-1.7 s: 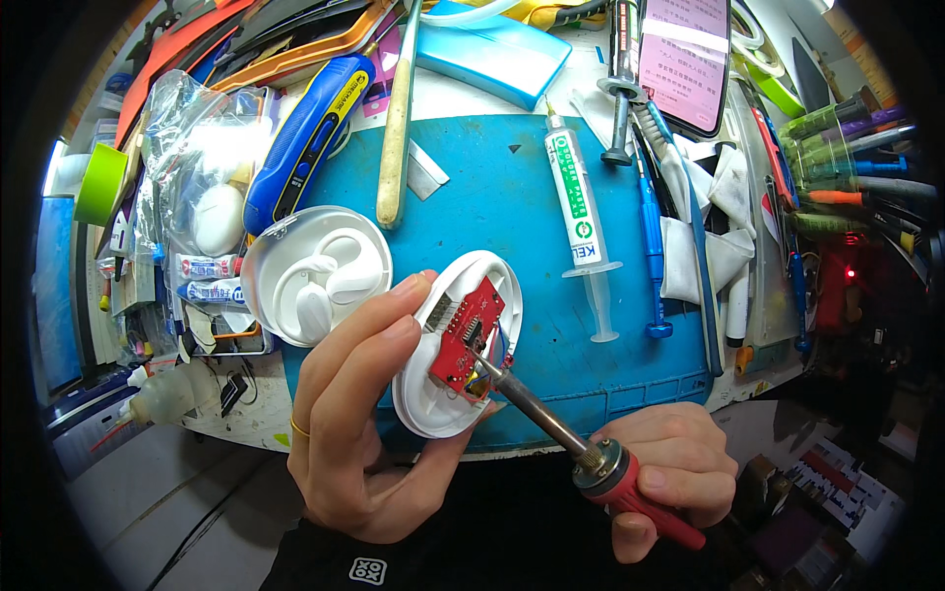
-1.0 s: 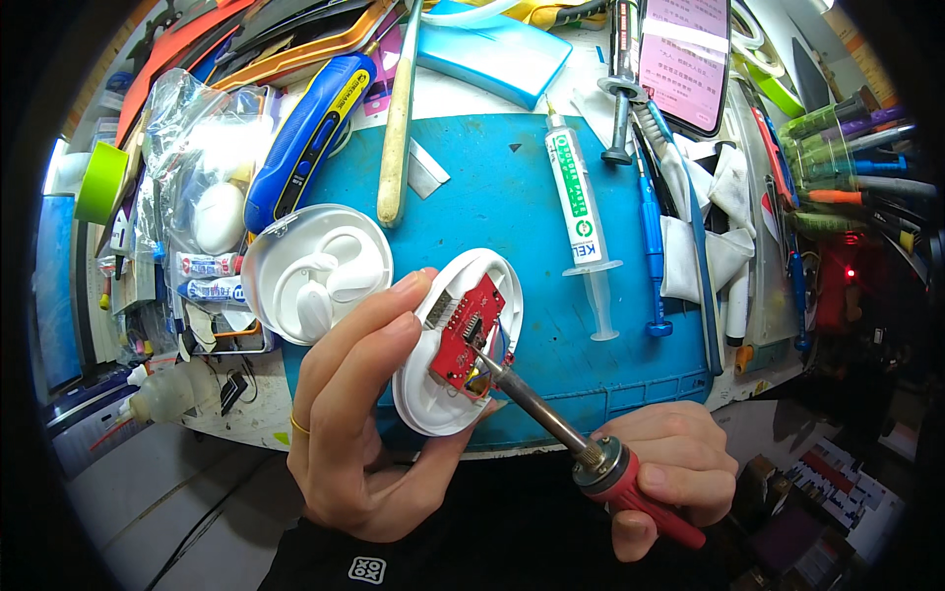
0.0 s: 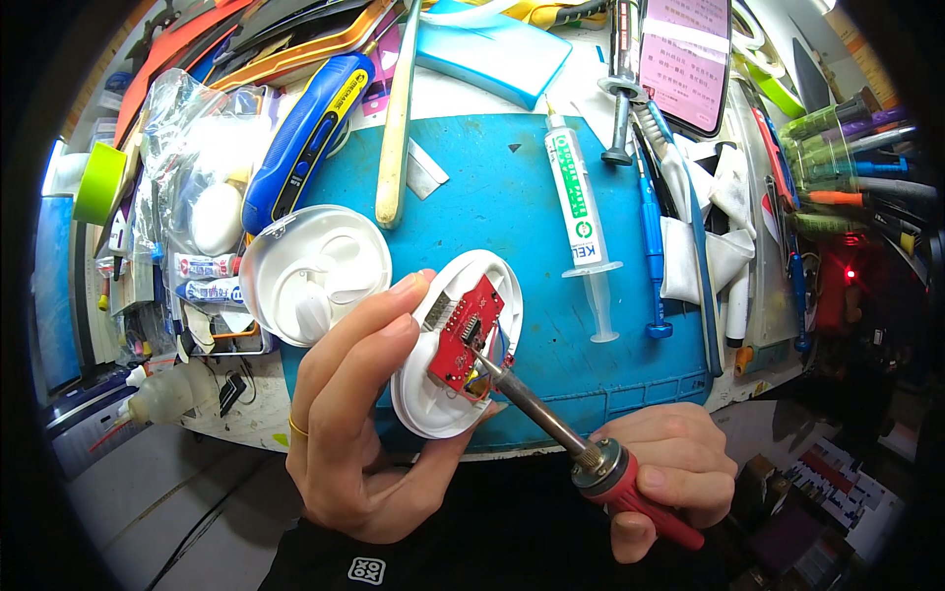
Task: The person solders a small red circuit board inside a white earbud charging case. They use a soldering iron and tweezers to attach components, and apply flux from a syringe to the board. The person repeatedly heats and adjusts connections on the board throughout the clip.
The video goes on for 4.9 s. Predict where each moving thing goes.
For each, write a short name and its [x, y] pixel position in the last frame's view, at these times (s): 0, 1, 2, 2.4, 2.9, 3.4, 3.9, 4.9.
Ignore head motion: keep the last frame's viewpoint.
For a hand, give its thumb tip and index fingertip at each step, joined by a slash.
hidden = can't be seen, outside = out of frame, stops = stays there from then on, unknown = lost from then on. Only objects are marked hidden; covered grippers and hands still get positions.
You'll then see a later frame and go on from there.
white earbud charging case insert with red circuit board: [458, 344] [458, 344] [457, 343] [457, 343] [478, 342] [494, 348] [504, 336] [518, 336]
red-handled soldering iron: [596, 462] [595, 462] [597, 461] [598, 461] [671, 433] [693, 413] [687, 409] [657, 453]
right hand: [599, 527]/[651, 471] [598, 530]/[647, 471] [599, 519]/[639, 470] [601, 521]/[644, 469] [696, 514]/[718, 448] [707, 482]/[745, 419] [719, 483]/[728, 416] [672, 502]/[704, 449]

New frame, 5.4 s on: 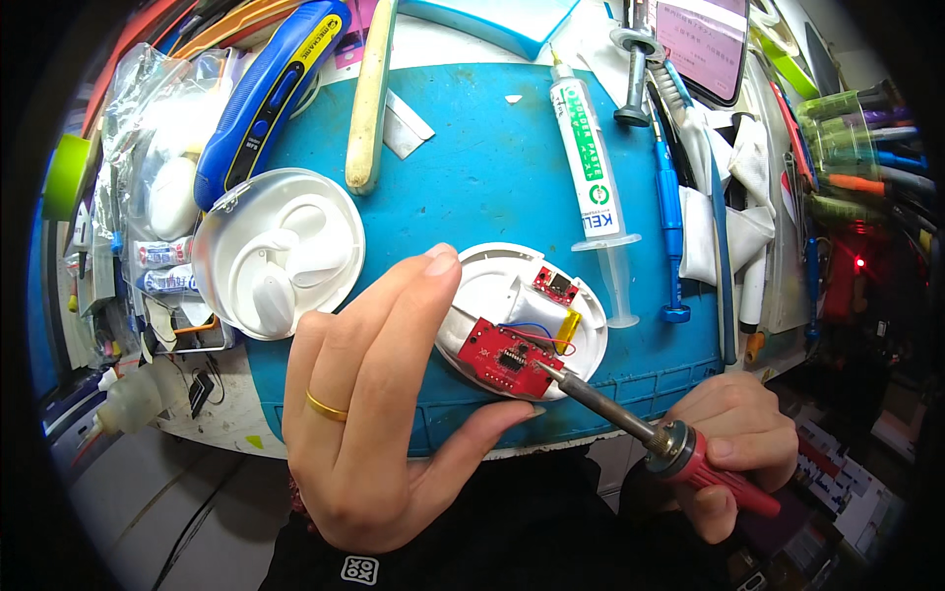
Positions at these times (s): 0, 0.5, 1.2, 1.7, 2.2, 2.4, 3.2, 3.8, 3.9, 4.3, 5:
white earbud charging case insert with red circuit board: [521, 322] [522, 322] [522, 321] [522, 321] [522, 321] [521, 322] [510, 355] [428, 313] [428, 314] [431, 322] [431, 323]
red-handled soldering iron: [664, 445] [660, 442] [668, 438] [663, 438] [667, 440] [668, 440] [688, 451] [698, 447] [675, 451] [642, 461] [636, 457]
right hand: [678, 498]/[711, 447] [677, 493]/[708, 442] [682, 495]/[717, 437] [679, 494]/[715, 433] [680, 495]/[718, 434] [681, 497]/[719, 437] [704, 501]/[736, 444] [710, 532]/[741, 454] [699, 537]/[731, 457] [671, 533]/[707, 461] [660, 530]/[701, 458]

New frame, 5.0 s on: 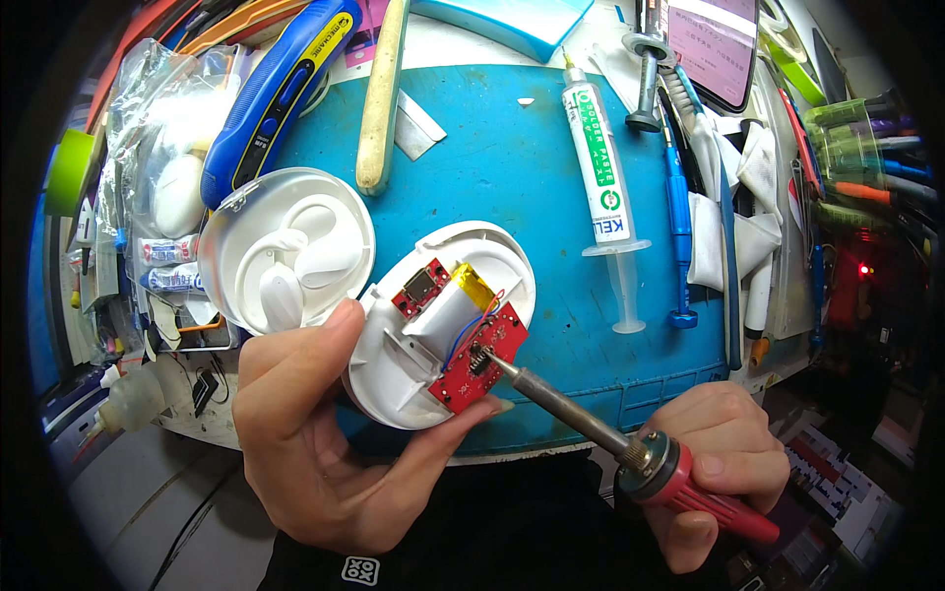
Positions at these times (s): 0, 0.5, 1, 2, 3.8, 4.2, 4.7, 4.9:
left hand: [454, 415]/[334, 304] [452, 417]/[338, 308] [456, 419]/[337, 310] [449, 414]/[340, 314] [450, 413]/[343, 321] stops

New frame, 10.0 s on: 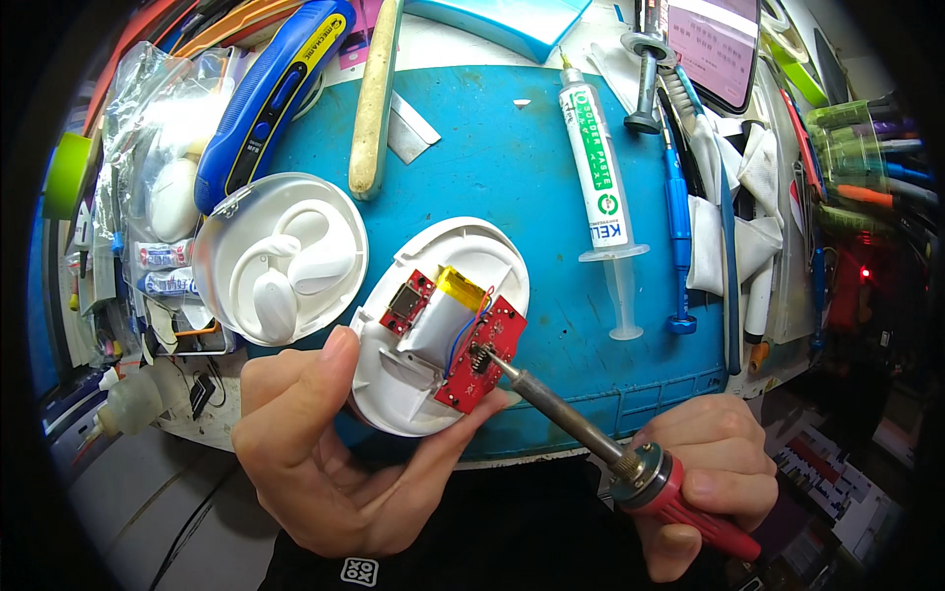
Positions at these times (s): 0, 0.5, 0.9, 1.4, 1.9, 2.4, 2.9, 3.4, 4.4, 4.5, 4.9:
white earbud charging case insert with red circuit board: [440, 327] [438, 325] [437, 323] [445, 322] [481, 328] [481, 318] [481, 319] [488, 329] [463, 340] stops
red-handled soldering iron: [635, 471] [634, 470] [651, 463] [674, 452] [684, 442] [686, 440] [688, 438] [675, 451] [629, 475] stops
left hand: [455, 416]/[334, 335] [446, 414]/[332, 331] [462, 415]/[334, 325] [477, 419]/[343, 302] [501, 420]/[399, 306] [481, 404]/[377, 239] [460, 407]/[404, 214] [508, 429]/[392, 227] [513, 428]/[361, 266] [515, 426]/[367, 262] [513, 425]/[369, 263]
right hand: [639, 547]/[689, 477] [640, 546]/[691, 475] [669, 545]/[709, 471] [697, 541]/[729, 459] [707, 527]/[732, 450] [711, 524]/[735, 446] [716, 523]/[739, 441] [696, 531]/[726, 464] [648, 540]/[686, 483] [645, 541]/[686, 483] [641, 543]/[683, 482]

